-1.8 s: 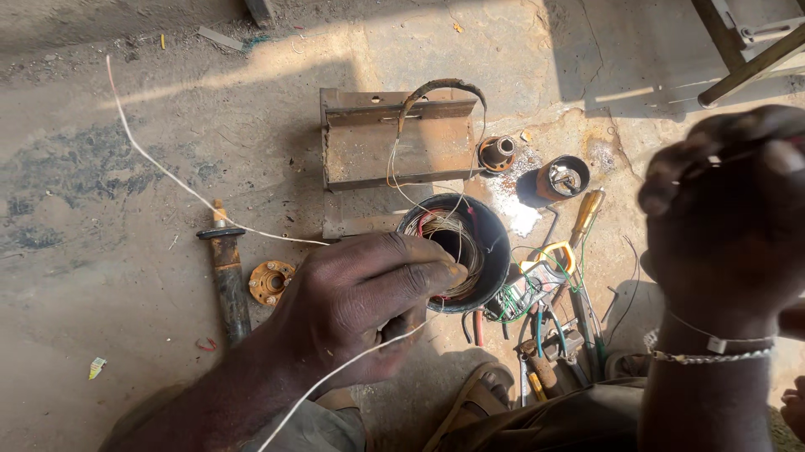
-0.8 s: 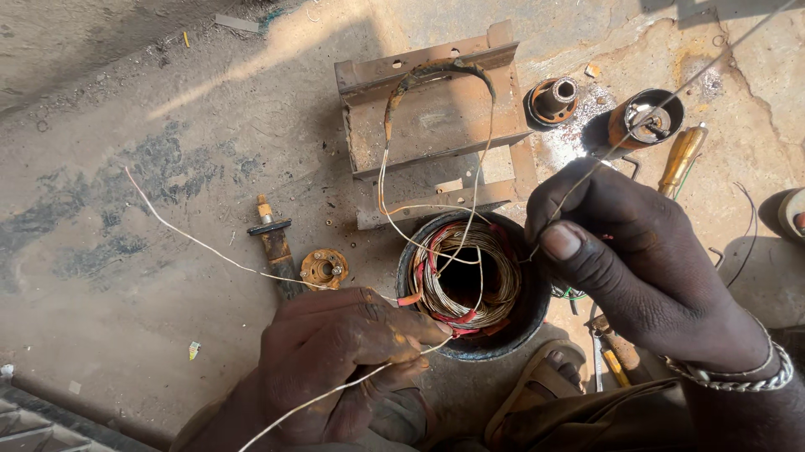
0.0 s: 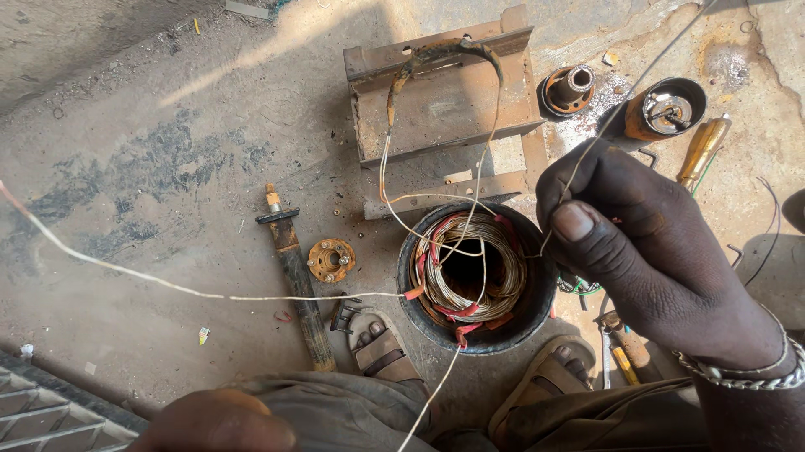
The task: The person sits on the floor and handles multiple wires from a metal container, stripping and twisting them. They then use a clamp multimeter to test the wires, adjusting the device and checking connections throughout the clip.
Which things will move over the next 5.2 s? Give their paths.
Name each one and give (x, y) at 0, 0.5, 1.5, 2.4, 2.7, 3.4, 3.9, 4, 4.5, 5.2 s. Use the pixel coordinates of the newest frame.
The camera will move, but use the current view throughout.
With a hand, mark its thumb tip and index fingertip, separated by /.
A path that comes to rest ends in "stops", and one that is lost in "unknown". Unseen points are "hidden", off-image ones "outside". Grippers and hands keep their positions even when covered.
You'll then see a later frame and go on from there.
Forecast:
cylindrical metal motor housing with wire windings: (477, 279) (470, 254) (497, 269) (490, 285) (485, 292) (477, 295) (480, 283) (484, 279) (466, 298) (550, 386)
left hand: outside (196, 414)/(131, 423) (458, 310)/(461, 295) (444, 318)/(483, 272) (455, 324)/(481, 260) (451, 347)/(449, 335) (439, 349)/(464, 322) (434, 349)/(466, 327) (462, 347)/(401, 225) (541, 423)/(542, 336)
right hand: (566, 214)/(555, 226) (591, 267)/(613, 233) (564, 338)/(534, 232) (541, 338)/(531, 271) (541, 340)/(529, 271) (544, 353)/(529, 286) (553, 266)/(549, 215) (563, 258)/(557, 214) (486, 372)/(509, 320) outside/(575, 366)

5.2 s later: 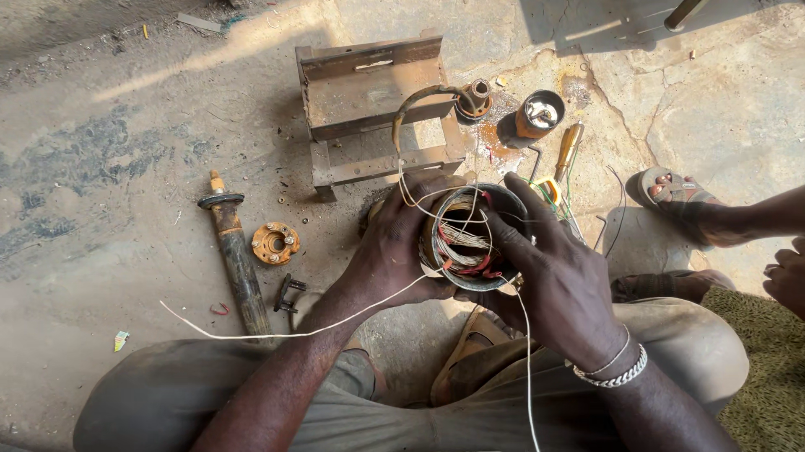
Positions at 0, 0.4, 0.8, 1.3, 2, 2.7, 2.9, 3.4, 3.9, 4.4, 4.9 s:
cylindrical metal motor housing with wire windings: (468, 236) (471, 250) (469, 257) (463, 251) (462, 236) (459, 233) (452, 230) (427, 203) (440, 217) (448, 228) (459, 236)
left hand: (465, 286)/(459, 185) (474, 289)/(467, 194) (466, 291)/(463, 201) (464, 287)/(457, 199) (466, 279)/(458, 180) (454, 287)/(448, 178) (446, 284)/(443, 182) (424, 267)/(413, 163) (430, 278)/(431, 175) (446, 287)/(442, 175) (463, 292)/(455, 187)
right hand: (477, 297)/(483, 206) (480, 296)/(478, 222) (485, 304)/(463, 242) (500, 286)/(512, 242) (450, 285)/(462, 207) (446, 281)/(494, 200) (512, 265)/(574, 196) (492, 226)/(495, 206) (498, 216)/(519, 168) (464, 211)/(459, 175) (467, 217)/(480, 188)

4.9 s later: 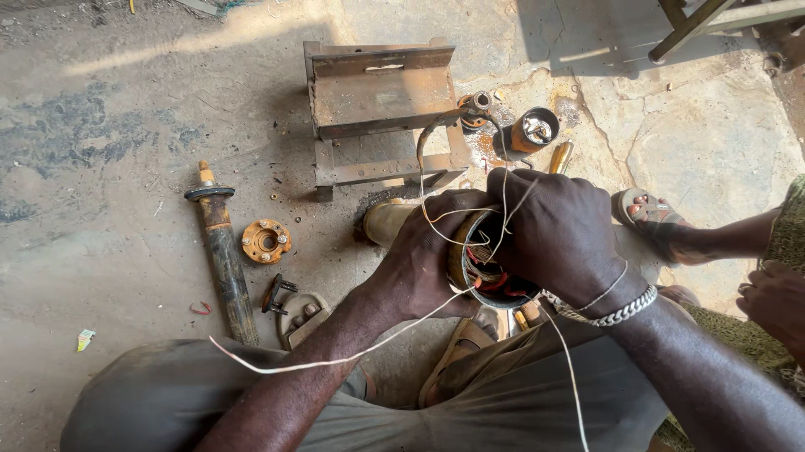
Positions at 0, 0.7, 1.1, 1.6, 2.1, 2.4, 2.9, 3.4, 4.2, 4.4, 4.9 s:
cylindrical metal motor housing with wire windings: (484, 251) (487, 243) (485, 241) (480, 237) (475, 238) (477, 238) (477, 236) (474, 235) (466, 248) (448, 261) (433, 220)
left hand: (483, 306)/(486, 203) (474, 297)/(474, 193) (468, 296)/(474, 193) (469, 294)/(474, 192) (466, 292)/(467, 188) (465, 297)/(465, 191) (466, 294)/(468, 188) (466, 287)/(468, 189) (458, 297)/(457, 199) (437, 312)/(440, 219) (410, 285)/(411, 185)
right hand: (493, 233)/(508, 205) (519, 259)/(508, 218) (512, 257)/(497, 212) (509, 254)/(485, 179) (498, 241)/(481, 180) (485, 218)/(480, 189) (505, 248)/(485, 193) (488, 238)/(478, 185) (474, 221)/(481, 199) (469, 237)/(467, 207) (480, 200)/(463, 156)

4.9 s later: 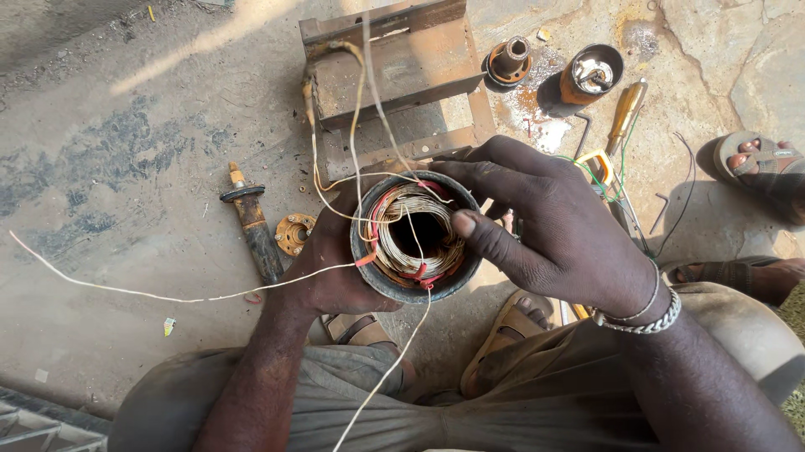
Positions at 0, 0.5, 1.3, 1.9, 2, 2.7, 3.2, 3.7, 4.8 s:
cylindrical metal motor housing with wire windings: (416, 237) (435, 222) (461, 238) (460, 216) (461, 216) (455, 199) (442, 186) (440, 161) (405, 209)
left hand: (411, 299)/(398, 190) (440, 284)/(424, 169) (473, 302)/(436, 174) (483, 280)/(433, 161) (482, 274)/(431, 158) (486, 248)/(406, 150) (486, 249)/(391, 141) (458, 246)/(401, 105) (425, 264)/(370, 144)
right hand: (451, 226)/(435, 166) (428, 214)/(455, 171) (452, 204)/(447, 154) (459, 181)/(455, 134) (458, 179)/(461, 130) (477, 165)/(469, 114) (466, 171)/(467, 143) (465, 146)/(495, 139) (427, 291)/(455, 174)

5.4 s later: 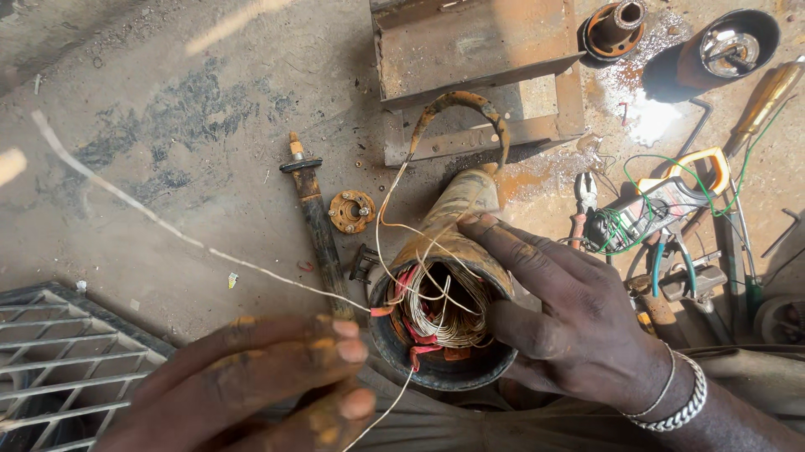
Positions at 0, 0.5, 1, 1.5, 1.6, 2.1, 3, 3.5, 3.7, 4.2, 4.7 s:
cylindrical metal motor housing with wire windings: (447, 295) (468, 324) (474, 330) (475, 328) (475, 324) (476, 314) (486, 163) (497, 160) (497, 162) (469, 152) (465, 156)
left hand: (386, 397)/(399, 354) (493, 329)/(552, 300) (558, 394)/(544, 294) (502, 357)/(542, 300) (526, 367)/(555, 299) (542, 365)/(566, 288) (441, 227)/(511, 190) (442, 227)/(448, 209) (450, 196)/(451, 196) (428, 198)/(444, 185) (454, 212)/(473, 160)
right hand: (495, 361)/(498, 313) (513, 364)/(505, 279) (511, 353)/(502, 304) (507, 363)/(514, 303) (508, 361)/(511, 304) (510, 335)/(527, 291) (494, 253)/(530, 137) (507, 249)/(557, 150) (501, 253)/(552, 154) (477, 245)/(523, 141) (474, 243)/(516, 139)

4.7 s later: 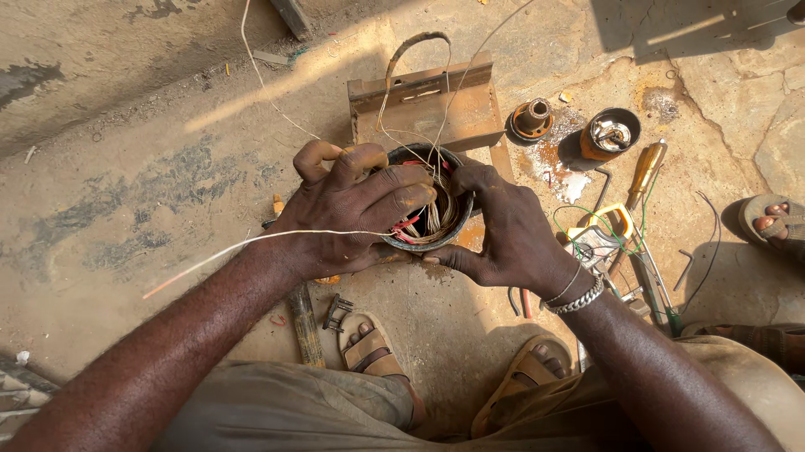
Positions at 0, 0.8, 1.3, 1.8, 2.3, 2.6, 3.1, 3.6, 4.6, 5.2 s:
cylindrical metal motor housing with wire windings: (421, 200) (427, 204) (418, 204) (413, 207) (420, 216) (421, 209) (416, 203) stops
clamp multimeter with yellow jaws: (596, 241) (596, 241) (596, 241) (596, 241) (596, 241) (596, 241) (596, 241) (596, 241) (574, 261) (573, 267)
thin green test lead wires: (579, 251) (579, 251) (579, 251) (579, 251) (579, 251) (579, 251) (579, 251) (579, 251) (543, 272) (475, 317)
left hand: (414, 239)/(425, 196) (423, 249)/(411, 221) (371, 237)/(395, 230) (404, 210)/(387, 194) (409, 210)/(379, 191) (398, 193)/(391, 178) (248, 163)/(240, 163) (406, 371)/(422, 335) (537, 292)/(524, 263) (474, 261)/(484, 266)
right hand: (430, 261)/(455, 182) (435, 263)/(462, 187) (427, 265)/(452, 184) (422, 268)/(444, 177) (421, 274)/(449, 202) (432, 253)/(447, 164) (537, 168)/(533, 167) (604, 247)/(616, 274) (552, 274)/(580, 231) (496, 364)/(488, 359)

